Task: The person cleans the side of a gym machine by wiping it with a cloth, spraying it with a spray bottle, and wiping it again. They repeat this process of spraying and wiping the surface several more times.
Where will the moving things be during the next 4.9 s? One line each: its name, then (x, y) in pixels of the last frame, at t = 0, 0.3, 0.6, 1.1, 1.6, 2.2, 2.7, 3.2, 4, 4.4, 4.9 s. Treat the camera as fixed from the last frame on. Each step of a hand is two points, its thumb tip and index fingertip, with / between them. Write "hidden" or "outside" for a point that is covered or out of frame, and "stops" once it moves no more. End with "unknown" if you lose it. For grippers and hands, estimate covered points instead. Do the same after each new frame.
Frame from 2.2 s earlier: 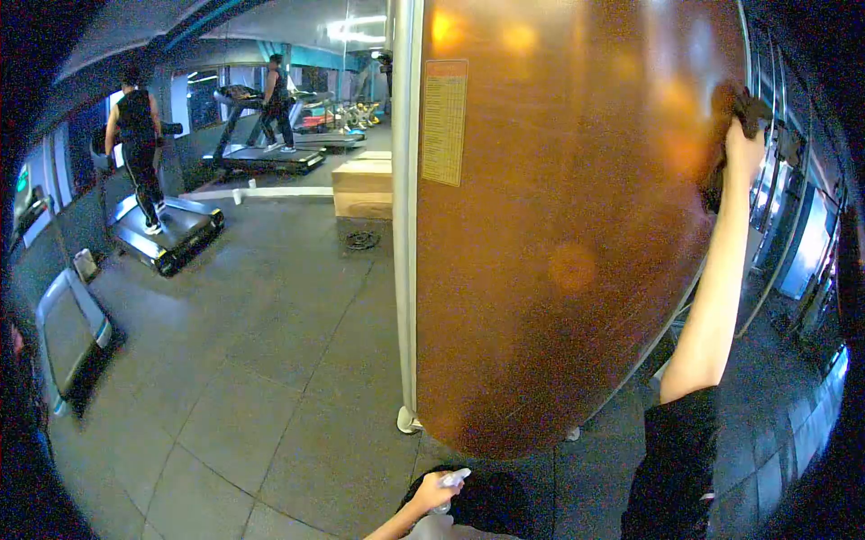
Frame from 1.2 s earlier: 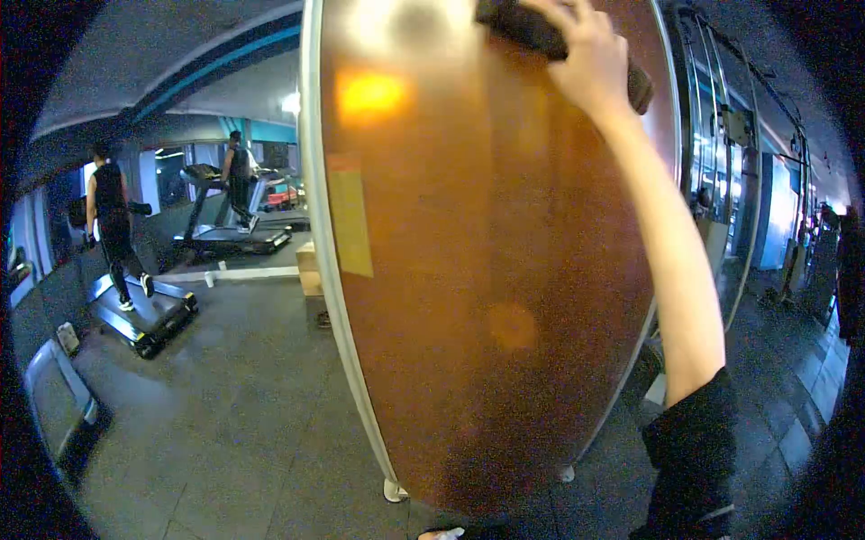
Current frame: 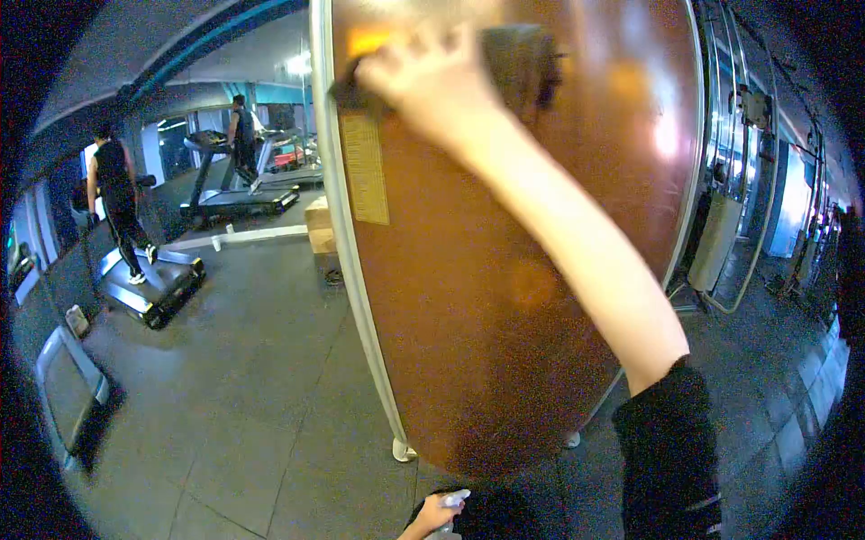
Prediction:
dark brown cloth: (453, 70) (492, 74) (654, 67) (551, 68) (580, 41) (615, 74) (588, 121) (556, 125) outside (388, 50) outside
spray bottle with white nozzle: (450, 508) (456, 510) (446, 507) (448, 506) (440, 505) (446, 506) (447, 508) (452, 508) (445, 491) stops
right hand: (411, 80)/(385, 69) (452, 75)/(425, 58) (627, 53)/(630, 7) (533, 65)/(488, 20) (571, 47)/(533, 0) (597, 84)/(563, 29) (576, 127)/(537, 80) (542, 114)/(510, 83) outside (332, 51)/(332, 42) outside

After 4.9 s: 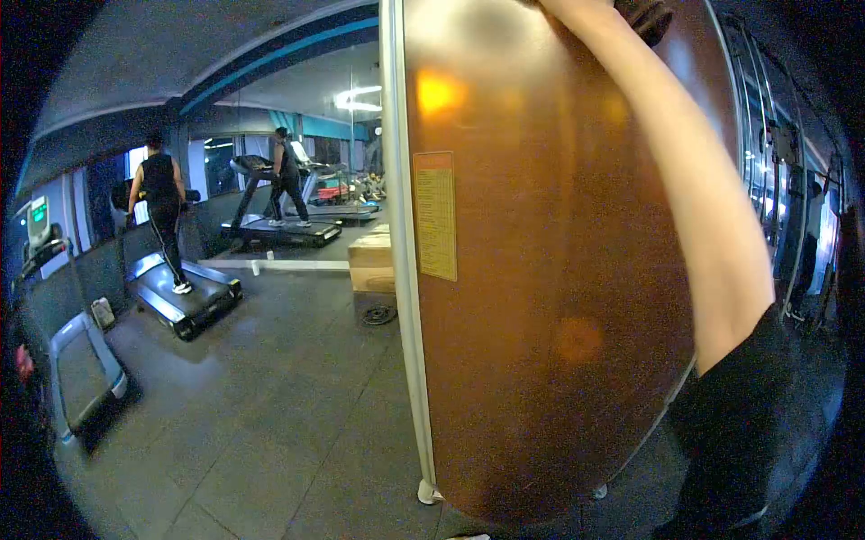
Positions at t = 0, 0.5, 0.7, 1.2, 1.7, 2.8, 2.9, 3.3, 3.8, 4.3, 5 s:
dark brown cloth: (638, 19) (524, 198) (584, 126) (552, 356) (677, 162) (511, 538) (512, 537) (499, 537) outside outside outside
spray bottle with white nozzle: (476, 537) outside outside outside outside outside outside outside outside outside outside
left hand: outside/(485, 538) outside outside outside outside outside outside outside outside outside outside
right hand: outside (476, 191)/(467, 179) (555, 127)/(530, 91) (515, 379)/(495, 344) (638, 150)/(651, 101) (548, 519)/(511, 507) (543, 519)/(509, 507) (528, 519)/(505, 513) (530, 528)/(489, 525) stops

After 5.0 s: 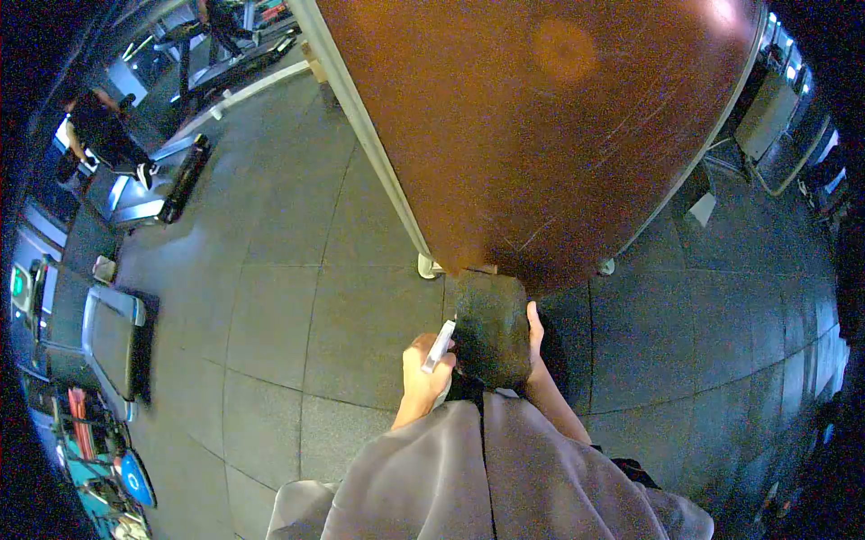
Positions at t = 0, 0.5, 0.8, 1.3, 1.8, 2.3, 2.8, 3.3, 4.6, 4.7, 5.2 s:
dark brown cloth: (492, 327) (489, 327) (489, 328) (495, 328) (495, 326) (497, 325) (490, 328) (487, 329) hidden hidden outside
spray bottle with white nozzle: (438, 351) (444, 352) (447, 354) (445, 354) (457, 363) (447, 359) (446, 353) (441, 344) (469, 336) (471, 337) (470, 349)
left hand: (447, 355)/(448, 349) (450, 356)/(452, 349) (453, 358)/(454, 352) (452, 357)/(452, 350) (462, 366)/(463, 360) (455, 362)/(454, 360) (452, 357)/(452, 351) (452, 350)/(450, 340) (480, 349)/(482, 337) (480, 349)/(482, 339) (482, 355)/(486, 344)

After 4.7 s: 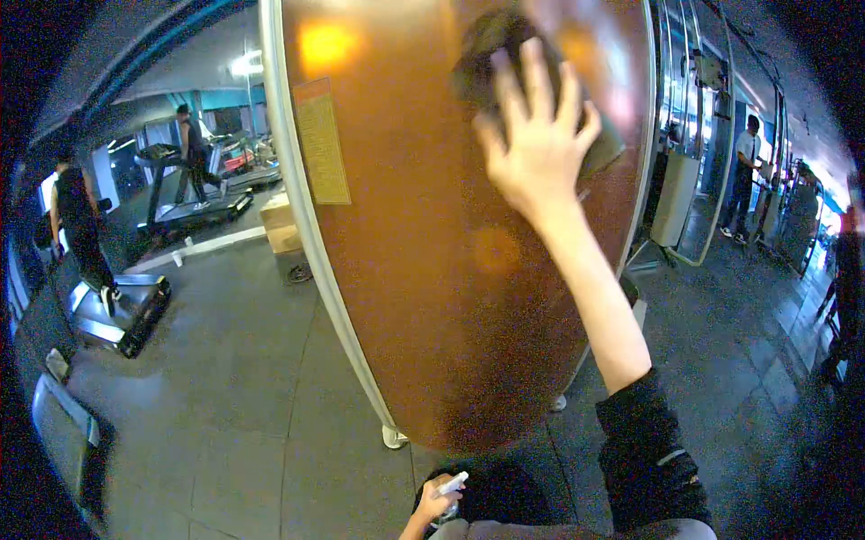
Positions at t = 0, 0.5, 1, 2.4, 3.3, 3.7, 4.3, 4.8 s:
dark brown cloth: (537, 101) (484, 151) outside (410, 3) (428, 200) (437, 271) (464, 283) (436, 131)
spray bottle with white nozzle: (450, 490) (452, 499) (460, 493) (471, 484) (459, 491) (455, 494) (448, 492) (456, 491)
left hand: (461, 499)/(461, 489) (465, 502)/(467, 493) (469, 499)/(470, 487) (477, 489)/(480, 479) (469, 496)/(471, 485) (466, 497)/(469, 486) (459, 496)/(461, 483) (466, 494)/(469, 482)
right hand: (485, 126)/(500, 68) (481, 166)/(425, 142) outside (371, 21)/outside (412, 203)/(382, 175) (429, 299)/(395, 276) (465, 303)/(442, 293) (434, 152)/(404, 133)

